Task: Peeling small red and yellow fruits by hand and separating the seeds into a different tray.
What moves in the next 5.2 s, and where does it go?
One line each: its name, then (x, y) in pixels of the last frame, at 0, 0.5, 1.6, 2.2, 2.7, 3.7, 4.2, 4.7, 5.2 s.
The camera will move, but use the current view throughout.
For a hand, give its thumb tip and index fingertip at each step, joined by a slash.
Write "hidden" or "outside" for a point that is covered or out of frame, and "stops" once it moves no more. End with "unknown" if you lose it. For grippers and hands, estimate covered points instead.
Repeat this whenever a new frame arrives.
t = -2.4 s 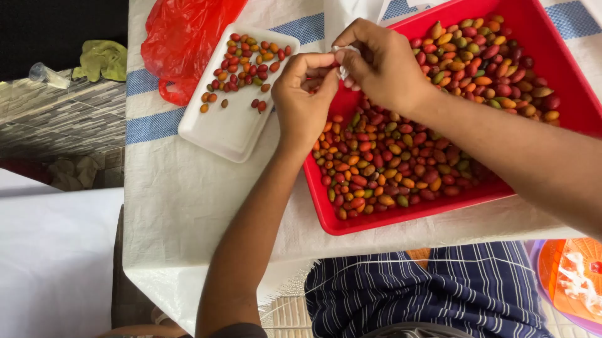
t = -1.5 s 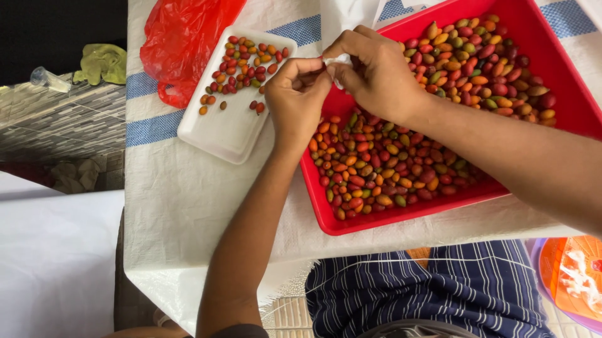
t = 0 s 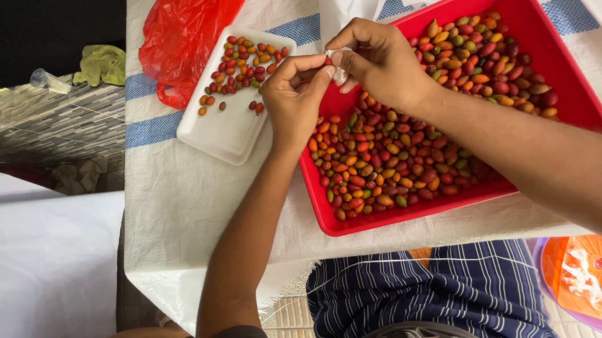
crumpled white tissue: (338, 66) (336, 63) (337, 62) (331, 69) (341, 52) (342, 51) (338, 58) stops
small red fruit: (328, 61) (322, 58) (325, 58) (314, 50) (330, 55) (336, 60) hidden hidden hidden
left hand: (330, 68)/(325, 60) (326, 65)/(318, 55) (327, 66)/(322, 53) (313, 59)/(313, 44) (332, 64)/(328, 52) (337, 67)/(334, 56) (333, 67)/(330, 57) (335, 70)/(335, 59) (330, 68)/(327, 58)
right hand: (332, 52)/(329, 56) (329, 57)/(328, 55) (329, 52)/(330, 53) (324, 67)/(321, 62) (332, 45)/(334, 45) (335, 45)/(338, 46) (334, 49)/(335, 51) stops

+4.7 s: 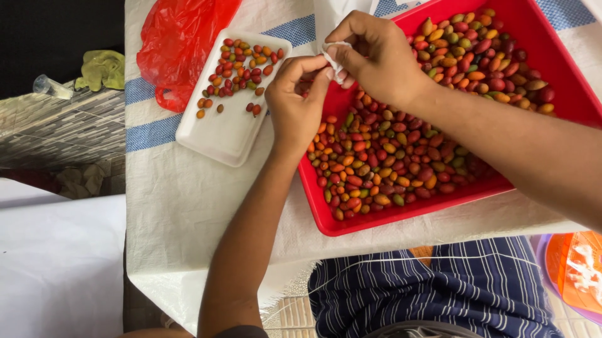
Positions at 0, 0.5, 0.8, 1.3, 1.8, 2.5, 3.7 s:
crumpled white tissue: (332, 58) (330, 62) (336, 63) (328, 63) (323, 67) (331, 59) (330, 63)
left hand: (329, 70)/(328, 60) (323, 69)/(320, 58) (326, 67)/(326, 56) (324, 68)/(316, 57) (317, 71)/(313, 60) (324, 69)/(322, 59) (324, 68)/(316, 60)
right hand: (327, 45)/(330, 50) (326, 49)/(329, 54) (330, 43)/(330, 53) (323, 54)/(325, 54) (318, 62)/(320, 62) (323, 49)/(324, 53) (322, 52)/(326, 51)

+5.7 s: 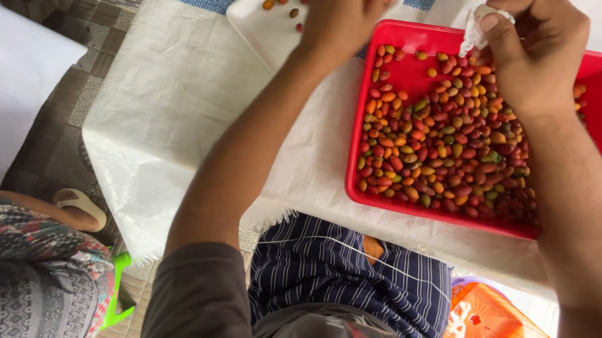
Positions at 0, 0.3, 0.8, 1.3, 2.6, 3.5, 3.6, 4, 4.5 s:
crumpled white tissue: (478, 26) (471, 26) (487, 38) (435, 31) (459, 32) (459, 27) (453, 27) (460, 25) (454, 26)
left hand: outside/(381, 18) (391, 66)/(411, 64) (422, 73)/(437, 69) (423, 32)/(436, 15) (441, 44)/(441, 25) (436, 44)/(440, 22) (432, 36)/(436, 14) (434, 38)/(438, 16) (431, 30)/(431, 11)
right hand: (489, 6)/(488, 21) (479, 6)/(479, 16) (494, 20)/(494, 19) (443, 42)/(443, 13) (460, 29)/(459, 19) (464, 29)/(463, 18) (457, 33)/(459, 19) (461, 29)/(465, 16) (454, 35)/(460, 22)

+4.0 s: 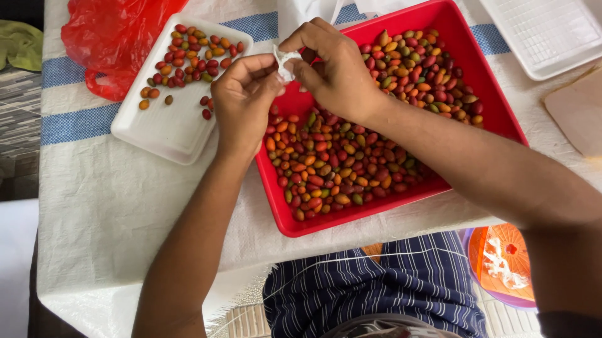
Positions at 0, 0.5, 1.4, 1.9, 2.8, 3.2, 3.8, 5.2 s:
left hand: (280, 75)/(274, 58) (274, 70)/(266, 56) (288, 79)/(281, 66) (287, 78)/(280, 65) (289, 79)/(278, 61) (289, 84)/(278, 56) (276, 72)/(264, 53) (281, 78)/(271, 71)
right hand: (291, 64)/(283, 57) (287, 71)/(281, 63) (289, 59)/(287, 56) (292, 62)/(285, 57) (289, 65)/(284, 62) (290, 67)/(285, 63) stops

